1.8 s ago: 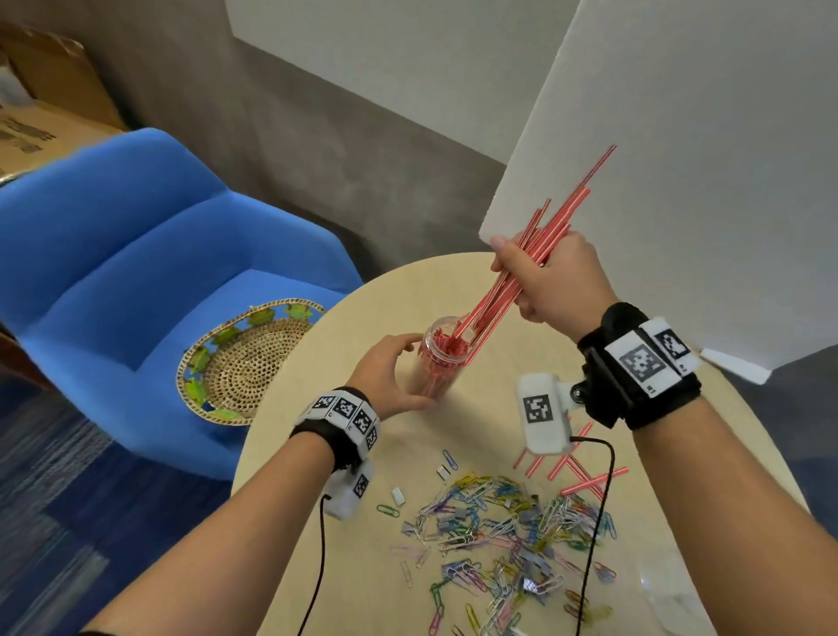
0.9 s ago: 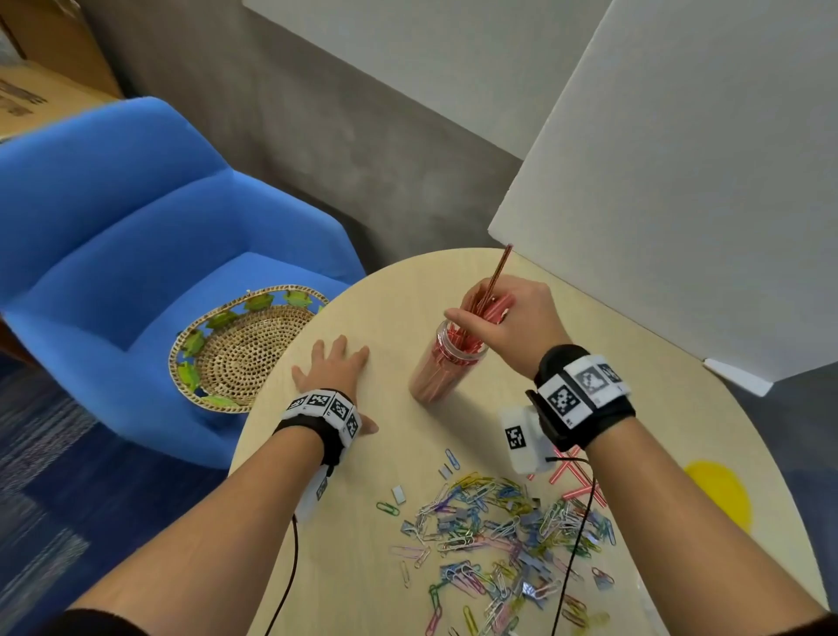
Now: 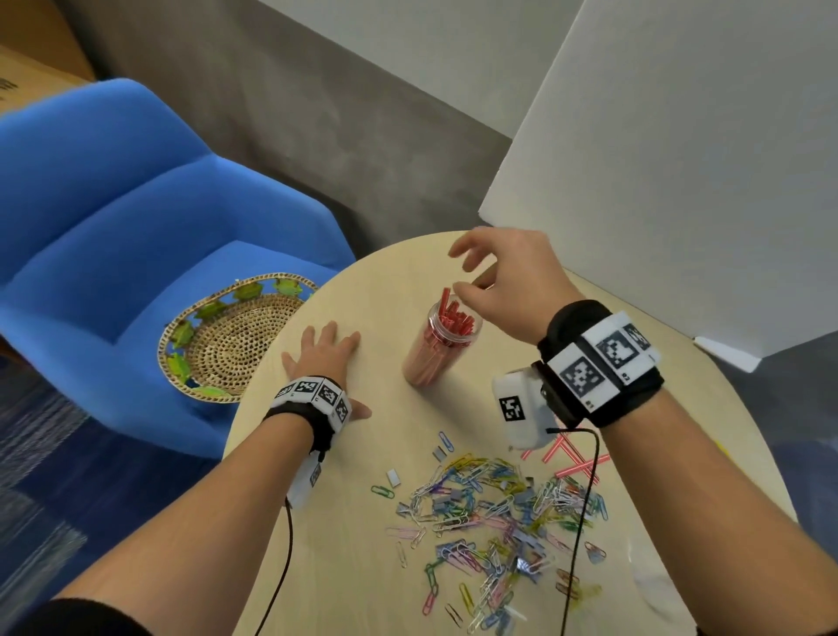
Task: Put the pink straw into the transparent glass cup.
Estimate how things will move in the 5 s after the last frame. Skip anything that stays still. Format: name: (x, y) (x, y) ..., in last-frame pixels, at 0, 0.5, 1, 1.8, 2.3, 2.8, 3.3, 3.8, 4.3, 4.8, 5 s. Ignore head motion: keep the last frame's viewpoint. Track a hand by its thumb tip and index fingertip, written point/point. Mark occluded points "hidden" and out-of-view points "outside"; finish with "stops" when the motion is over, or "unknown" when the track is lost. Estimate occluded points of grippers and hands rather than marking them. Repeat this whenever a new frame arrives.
small bunch of pink straws: (570, 455) (570, 455) (570, 455) (639, 432) (651, 422) (692, 466) (680, 478) (618, 430) (618, 431) (670, 409) (706, 381)
left hand: (367, 413)/(357, 335) (367, 415)/(356, 336) (377, 413)/(362, 381) (572, 452)/(554, 417) (553, 429)/(544, 421) (535, 413)/(523, 403) (499, 410)/(494, 417) (495, 416)/(487, 411) (523, 419)/(521, 419) (531, 409)/(509, 417) (415, 430)/(398, 433)
right hand: (460, 281)/(447, 264) (454, 313)/(443, 321) (558, 306)/(539, 302) (585, 455)/(584, 456) (600, 452)/(593, 449) (617, 454)/(607, 448) (597, 455)/(590, 456) (540, 405)/(537, 435) (549, 401)/(538, 415) (587, 359)/(573, 379) (601, 317)/(590, 332)

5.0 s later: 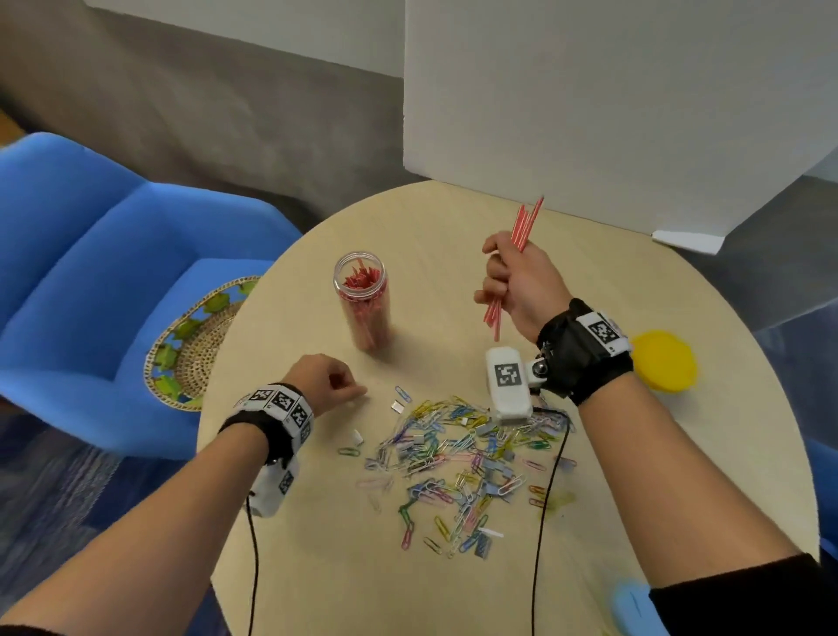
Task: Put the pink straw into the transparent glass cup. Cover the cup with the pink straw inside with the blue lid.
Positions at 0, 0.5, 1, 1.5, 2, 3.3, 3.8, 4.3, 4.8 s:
tall clear jar: (365, 303) (365, 303) (365, 303) (365, 303) (365, 303) (365, 303) (365, 303) (455, 356) (598, 505)
small bunch of pink straws: (512, 268) (329, 181) (321, 219) (308, 249) (311, 278) (299, 296) hidden hidden hidden
round blue lid: (635, 608) (635, 608) (635, 608) (635, 608) (635, 608) (635, 608) (635, 608) (635, 608) (681, 530)
left hand: (367, 390)/(350, 396) (321, 381)/(291, 337) (323, 383)/(286, 325) (323, 383)/(286, 324) (323, 385)/(285, 325) (322, 384)/(287, 324) (380, 339)/(338, 265) (488, 403)/(466, 335) (634, 579)/(608, 483)
right hand: (499, 236)/(488, 254) (361, 155)/(370, 213) (348, 237)/(353, 240) (348, 251)/(357, 247) (350, 261)/(352, 263) (352, 273)/(341, 279) (389, 232)/(384, 232) (605, 598)/(625, 547) (660, 570)/(679, 514)

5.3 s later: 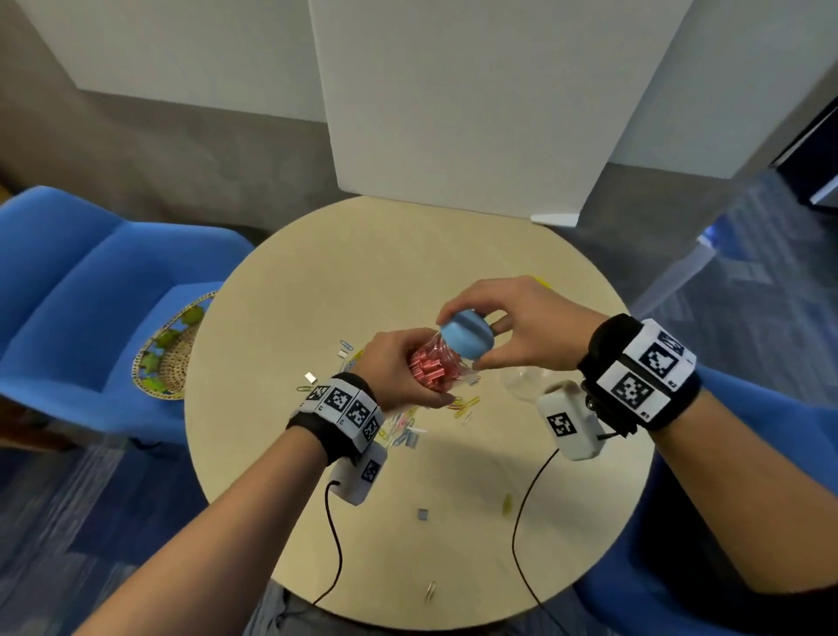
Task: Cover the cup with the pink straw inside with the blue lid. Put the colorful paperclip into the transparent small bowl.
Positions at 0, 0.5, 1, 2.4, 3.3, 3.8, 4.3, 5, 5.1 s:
tall clear jar: (439, 361) (404, 358) (381, 346) (415, 337) (392, 277) stops
round blue lid: (467, 333) (424, 338) (394, 333) (438, 326) (392, 253) stops
small transparent bowl: (526, 382) (526, 382) (526, 382) (526, 382) (526, 382) (515, 372) (439, 412) (337, 391) (334, 388)
left hand: (453, 399)/(443, 357) (428, 397)/(419, 347) (394, 392)/(394, 344) (427, 381)/(409, 323) (413, 282)/(382, 262) (404, 342)/(388, 337) (436, 385)/(440, 374) (326, 372)/(329, 366) (319, 370)/(322, 365)
right hand: (476, 363)/(443, 319) (390, 323)/(432, 338) (382, 305)/(429, 337) (427, 349)/(440, 303) (520, 379)/(546, 344) (505, 396)/(522, 344) (450, 421)/(467, 391) (419, 605)/(429, 618) (404, 620)/(407, 629)

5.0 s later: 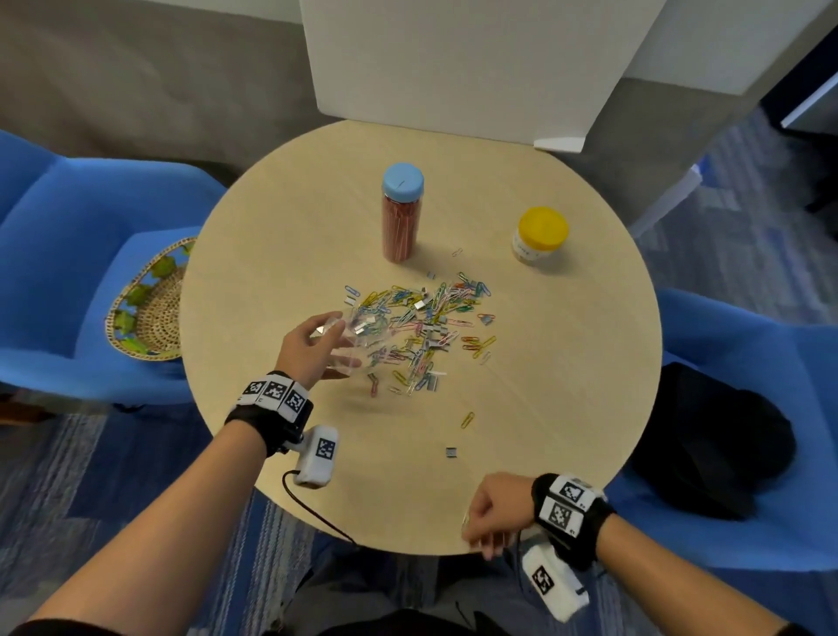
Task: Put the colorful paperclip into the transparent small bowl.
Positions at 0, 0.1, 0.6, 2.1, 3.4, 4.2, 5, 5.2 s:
small transparent bowl: (357, 340) (353, 337) (361, 347) (305, 293) stops
pile of colorful paperclips: (419, 328) (419, 328) (419, 328) (416, 321) (349, 290) (349, 290) (401, 332) (411, 335)
left hand: (345, 320)/(345, 313) (337, 318)/(337, 313) (353, 335)/(348, 325) (404, 325)/(401, 317) (299, 284)/(299, 285) (287, 303)/(286, 302) (355, 330)/(334, 315) (347, 331)/(319, 324)
right hand: (463, 533)/(472, 543) (449, 547)/(451, 554) (443, 399)/(437, 397) (443, 332)/(432, 325) (345, 258)/(346, 250) (314, 270)/(303, 268) (449, 315)/(434, 296) (462, 329)/(485, 301)

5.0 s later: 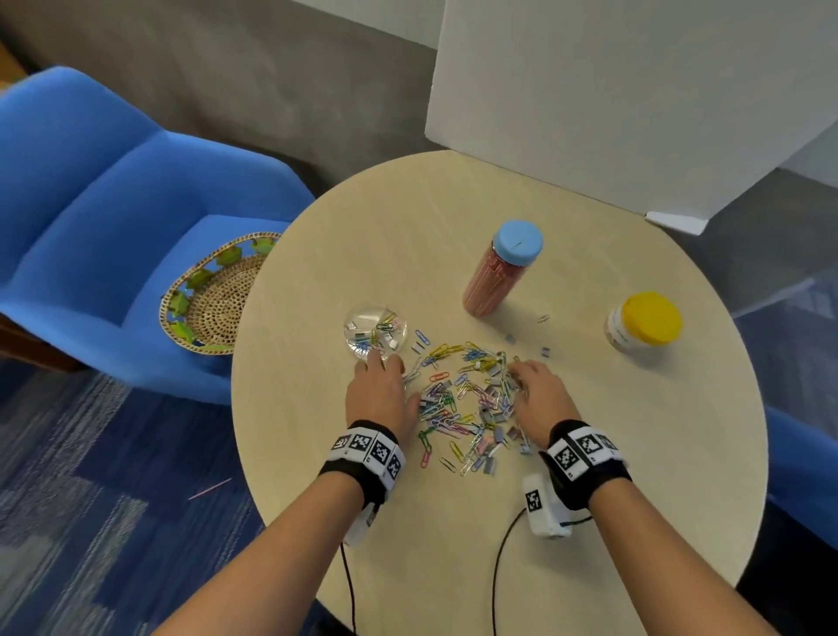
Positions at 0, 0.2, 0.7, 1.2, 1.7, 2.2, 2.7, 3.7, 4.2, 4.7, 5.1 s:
pile of colorful paperclips: (469, 400) (475, 402) (481, 397) (474, 402) (456, 409) (456, 409) (456, 409) (481, 400) (462, 412) (455, 412) (455, 412)
left hand: (420, 387)/(400, 364) (411, 386)/(381, 368) (442, 409)/(438, 394) (425, 378)/(427, 370) (376, 312)/(376, 305) (348, 328)/(355, 324) (341, 361)/(333, 357) (456, 395)/(460, 380) (430, 364)/(427, 357) (374, 316)/(371, 309) (367, 322)/(379, 307)
right hand: (525, 393)/(511, 365) (537, 413)/(568, 385) (492, 425)/(524, 369) (511, 400)/(507, 388) (467, 368)/(472, 351) (394, 306)/(395, 291) (406, 306)/(386, 296) (531, 351)/(516, 325) (477, 400)/(468, 382) (474, 379)/(477, 362) (430, 355)/(429, 336)

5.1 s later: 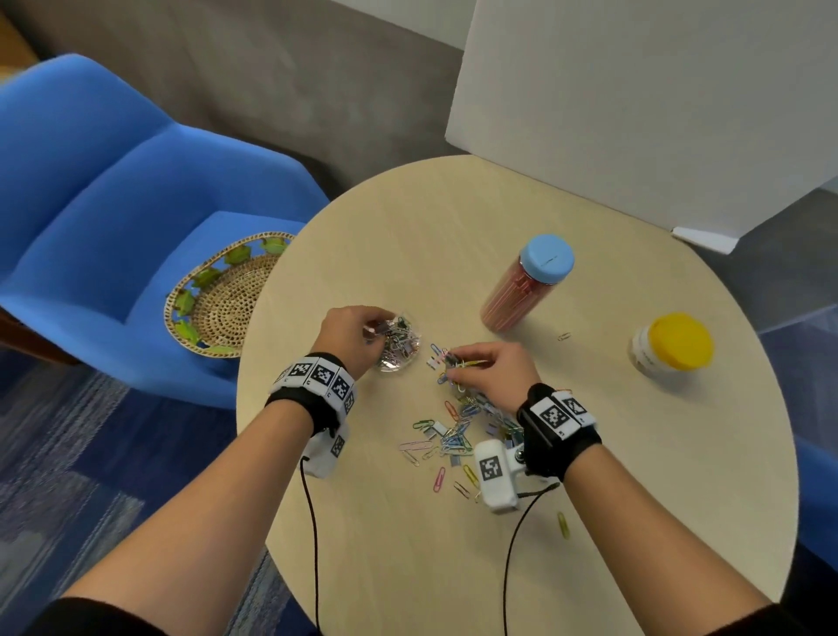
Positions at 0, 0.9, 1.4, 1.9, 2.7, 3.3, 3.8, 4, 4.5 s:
pile of colorful paperclips: (469, 430) (469, 430) (472, 440) (512, 445) (504, 451) (475, 442) (465, 445) stops
left hand: (381, 335)/(394, 319) (352, 364)/(333, 334) (376, 392)/(346, 406) (504, 458)/(502, 385) (500, 407)/(498, 394) (409, 317)/(404, 307) (388, 317)/(377, 301) (346, 327)/(341, 313) (391, 401)/(384, 401)
right hand: (448, 374)/(448, 353) (445, 306)/(416, 302) (489, 396)/(479, 389) (564, 397)/(545, 354) (496, 462)/(519, 404) (519, 422)/(511, 425) (507, 406)/(511, 398) (477, 369)/(474, 361) (411, 330)/(399, 321)

